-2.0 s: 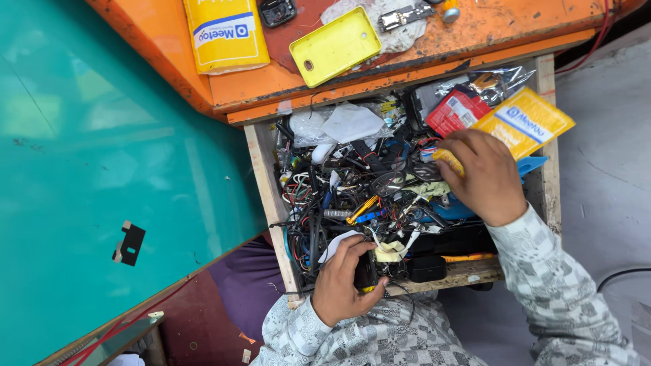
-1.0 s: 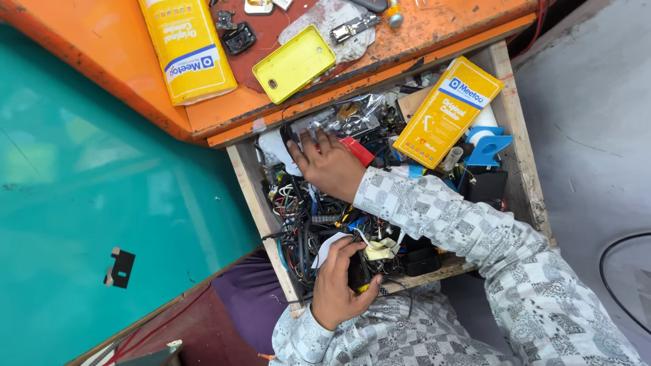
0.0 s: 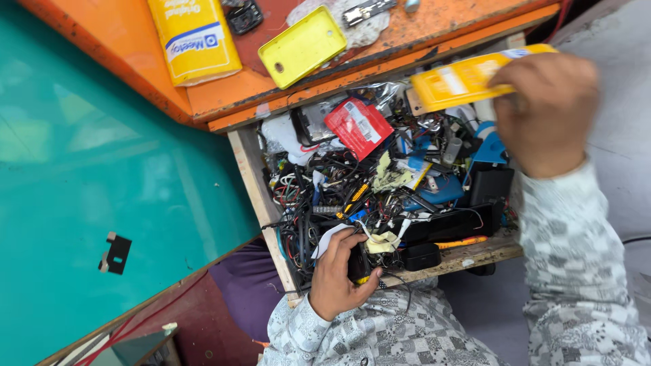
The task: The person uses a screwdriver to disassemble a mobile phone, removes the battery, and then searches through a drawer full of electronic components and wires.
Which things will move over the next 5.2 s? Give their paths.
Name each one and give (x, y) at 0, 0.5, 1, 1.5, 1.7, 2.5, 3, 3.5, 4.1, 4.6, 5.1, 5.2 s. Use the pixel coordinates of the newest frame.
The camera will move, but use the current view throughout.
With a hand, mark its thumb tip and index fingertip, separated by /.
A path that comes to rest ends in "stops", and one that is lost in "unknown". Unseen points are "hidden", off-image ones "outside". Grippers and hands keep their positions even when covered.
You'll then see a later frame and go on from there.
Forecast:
yellow Meetoo packet: (478, 78) (433, 89) (458, 79) stops
blue plastic spool holder: (490, 144) (490, 144) (468, 144) (379, 143) (404, 137) stops
stack of black phone covers: (491, 186) (491, 186) (491, 186) (491, 186) (491, 186) (497, 205) (473, 183) (462, 154) (462, 145) (452, 110) (465, 122) (463, 119)
right hand: (491, 104)/(483, 103) (438, 118)/(439, 99) (465, 173)/(466, 124) (383, 171)/(369, 131) (422, 168)/(449, 129) (424, 191)/(449, 155) (475, 197)/(501, 199) (447, 173)/(476, 155) (453, 187)/(461, 156) (472, 134)/(477, 108) (464, 167)/(475, 165) (451, 184)/(456, 177)

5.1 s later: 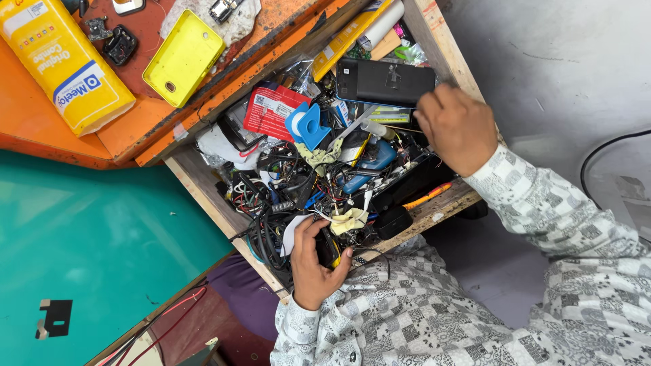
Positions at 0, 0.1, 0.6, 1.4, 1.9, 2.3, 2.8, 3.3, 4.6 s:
black smartphone screen: (411, 184) (411, 184) (411, 184) (390, 201) (392, 178) (331, 80) (304, 266) (248, 292) (531, 261)
small black phone body: (327, 249) (327, 249) (319, 243) (318, 249) (311, 282) (316, 291) (326, 299) (297, 310) (323, 280)
dark blue phone cover: (371, 165) (371, 165) (340, 136) (363, 118) stops
left hand: (348, 249)/(322, 221) (347, 248)/(322, 221) (337, 240)/(315, 217) (340, 245)/(315, 221) (332, 273)/(311, 253) (334, 280)/(317, 258) (321, 290)/(340, 256) (292, 319)/(293, 259) (313, 278)/(320, 251)
right hand: (414, 125)/(423, 119) (406, 147)/(409, 137) (358, 124)/(352, 113) (415, 188)/(405, 174) (413, 164)/(409, 148) (366, 53)/(352, 32) (345, 239)/(340, 216) (327, 308)/(311, 274) (486, 239)/(469, 224)

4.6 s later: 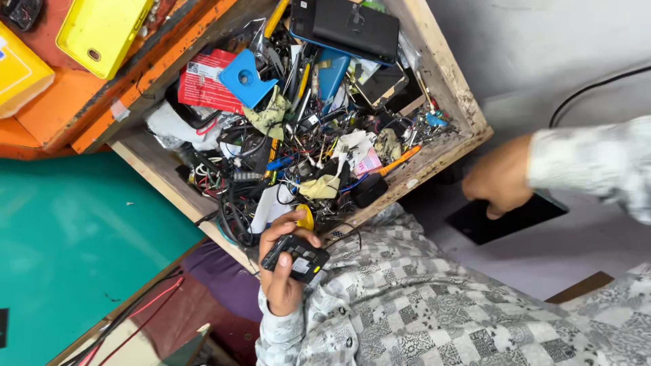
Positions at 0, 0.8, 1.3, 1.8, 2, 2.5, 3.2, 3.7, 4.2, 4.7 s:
small black phone body: (296, 258) (276, 263) (305, 233) (283, 193) (264, 177) (225, 145) (229, 147) (231, 150) stops
white paper with red mark: (272, 206) (272, 206) (268, 205) (248, 190) (228, 180) hidden hidden hidden hidden hidden
pink MOBILE card: (366, 162) (366, 162) (365, 169) (345, 154) (345, 154) (345, 154) (343, 154) (404, 111) (388, 121) (388, 121)
bundle of black cables: (234, 211) (234, 211) (234, 211) (216, 205) (198, 191) (177, 176) (177, 180) (178, 182) (176, 183) (174, 189)
round black lid: hidden hidden hidden hidden hidden (314, 110) (307, 131) (312, 184) stops
yellow round cap: (304, 217) (304, 217) (319, 221) (308, 200) (290, 181) (259, 145) stops
pale yellow paper scrap: (319, 187) (319, 187) (319, 187) (319, 187) (319, 187) (319, 187) (319, 187) (319, 187) (315, 155) (314, 147)
orange screwdriver: (400, 161) (400, 161) (400, 161) (400, 161) (400, 161) (400, 161) (395, 165) (392, 169) (364, 193) (364, 193)
left hand: (286, 257)/(291, 228) (267, 258)/(267, 232) (315, 234)/(310, 203) (310, 211)/(296, 174) (294, 189)/(275, 157) (259, 154)/(238, 125) (261, 153)/(238, 126) (261, 155)/(238, 129) (259, 154)/(235, 130) (256, 154)/(231, 131)
right hand: (461, 199)/(445, 186) (363, 172)/(357, 164) (378, 179)/(366, 175) (350, 134)/(312, 138) (338, 96)/(305, 118) (333, 80)/(303, 91) (361, 171)/(348, 133) (419, 115)/(422, 96) (358, 176)/(349, 152) (331, 196)/(316, 166)

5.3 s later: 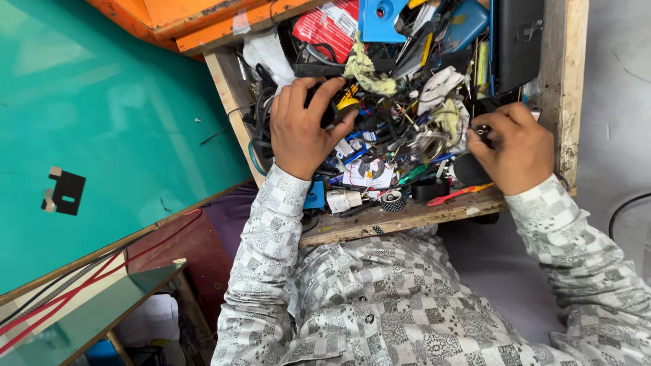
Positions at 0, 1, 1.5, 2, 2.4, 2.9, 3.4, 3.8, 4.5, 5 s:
small black phone body: (322, 105) (321, 108) (315, 153) (252, 224) (284, 193) (310, 125) (305, 122) (303, 122) stops
white paper with red mark: hidden hidden (325, 137) (321, 149) (314, 145) (367, 68) (372, 74) (369, 76) (361, 78) (363, 73)
bundle of black cables: (263, 116) (264, 118) (264, 144) (264, 144) (264, 144) (300, 96) (295, 97) (295, 97) (289, 101) (288, 95)
yellow round cap: (348, 104) (347, 100) (351, 114) (354, 125) (372, 97) (403, 51) hidden hidden hidden hidden
crumpled yellow-green cloth: (366, 70) (366, 70) (366, 70) (366, 70) (366, 70) (404, 19) (439, 32) stops
white charger plug: (343, 200) (343, 200) (343, 200) (343, 200) (343, 200) (343, 200) (343, 200) (343, 200) (351, 163) (356, 155)
left hand: (351, 112)/(338, 81) (347, 109)/(337, 83) (339, 147)/(326, 122) (282, 214)/(255, 192) (300, 186)/(271, 159) (326, 127)/(324, 84) (328, 121)/(323, 78) (326, 121)/(317, 79) (321, 124)/(314, 78) (328, 120)/(314, 72)
right hand: (465, 136)/(472, 123) (514, 100)/(512, 91) (439, 192)/(431, 155) (353, 189)/(341, 149) (343, 138)/(328, 127) (394, 85)/(394, 66) (352, 229)/(348, 202) (373, 206)/(358, 177) (363, 168)/(362, 146) (383, 142)/(386, 118)

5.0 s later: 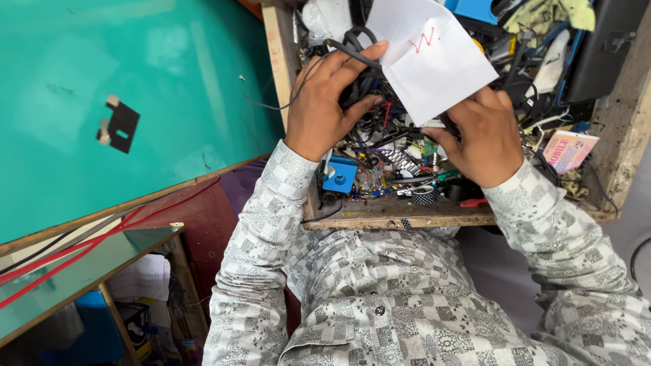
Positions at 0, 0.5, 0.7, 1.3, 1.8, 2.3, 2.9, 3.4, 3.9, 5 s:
small black phone body: (352, 93) (350, 95) (348, 96) (342, 99) (327, 88) (320, 69) (318, 64) (320, 69) (320, 68) (338, 238)
white paper with red mark: (429, 53) (433, 54) (429, 55) (420, 57) (395, 57) (405, 62) (392, 62) (398, 73) (387, 89) (488, 142)
bundle of black cables: (361, 59) (358, 60) (356, 63) (352, 68) (342, 65) (341, 55) (342, 52) (348, 57) (349, 60) (393, 198)
white charger plug: (404, 138) (420, 125) (415, 140) (448, 167) (448, 167) (448, 167) (448, 167) (448, 167) (448, 167) hidden
left hand: (378, 99)/(380, 43) (375, 102)/(375, 50) (374, 103)/(372, 52) (368, 98)/(367, 55) (364, 91)/(347, 40) (359, 86)/(347, 24) (357, 81)/(343, 17) (362, 89)/(344, 28) (364, 88)/(347, 25) (356, 242)/(366, 227)
right hand: (424, 132)/(434, 107) (419, 139)/(426, 109) (415, 153)/(425, 123) (351, 185)/(337, 156) (398, 210)/(412, 181) (419, 207)/(428, 183) (359, 189)/(360, 174) (369, 209)/(379, 181) (388, 210)/(381, 180) (414, 188)/(425, 159)

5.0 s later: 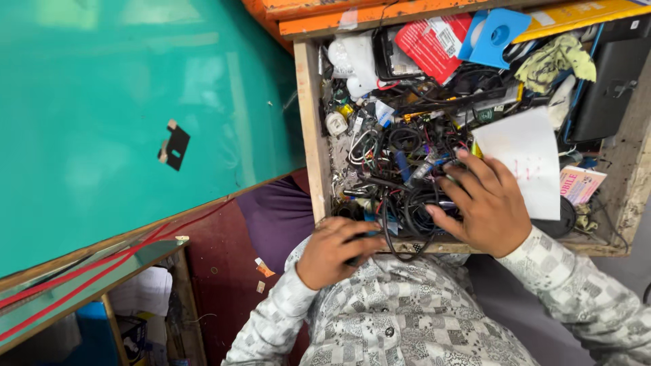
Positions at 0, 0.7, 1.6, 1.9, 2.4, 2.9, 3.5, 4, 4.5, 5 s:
red battery packet: (433, 45) (433, 45) (433, 45) (433, 45) (433, 45) (433, 45) (460, 39) (452, 67) (440, 48) (440, 48)
stack of black phone covers: (608, 86) (608, 86) (608, 86) (608, 86) (608, 86) (608, 86) (608, 86) (608, 86) (608, 86) (618, 72)
small black phone body: (356, 249) (377, 220) (355, 166) (355, 167) (357, 168) (357, 170) (357, 170) (357, 169) (363, 169) (445, 234)
white paper with red mark: (524, 163) (489, 186) (457, 196) (451, 222) (451, 222) (451, 222) (451, 222) (451, 222) (451, 222) (515, 215)
bundle of black cables: (412, 213) (409, 193) (395, 193) stops
clear plastic bag: hidden hidden hidden hidden hidden hidden (485, 22) (470, 32) (494, 31) (494, 31)
left hand: (373, 255)/(384, 240) (395, 226)/(393, 187) (371, 161)/(371, 144) (371, 164)/(372, 146) (374, 169)/(375, 149) (374, 170)/(374, 150) (373, 170)/(373, 149) (374, 170)/(375, 149) (379, 171)/(378, 149) (451, 265)/(469, 224)
right hand: (432, 206)/(444, 179) (398, 213)/(412, 179) (435, 173)/(441, 147) (422, 201)/(427, 191) (424, 200)/(427, 188) (424, 157)/(425, 139) (392, 109)/(392, 59) (406, 130)/(399, 82) (383, 112)/(389, 57) (558, 114)/(643, 79)

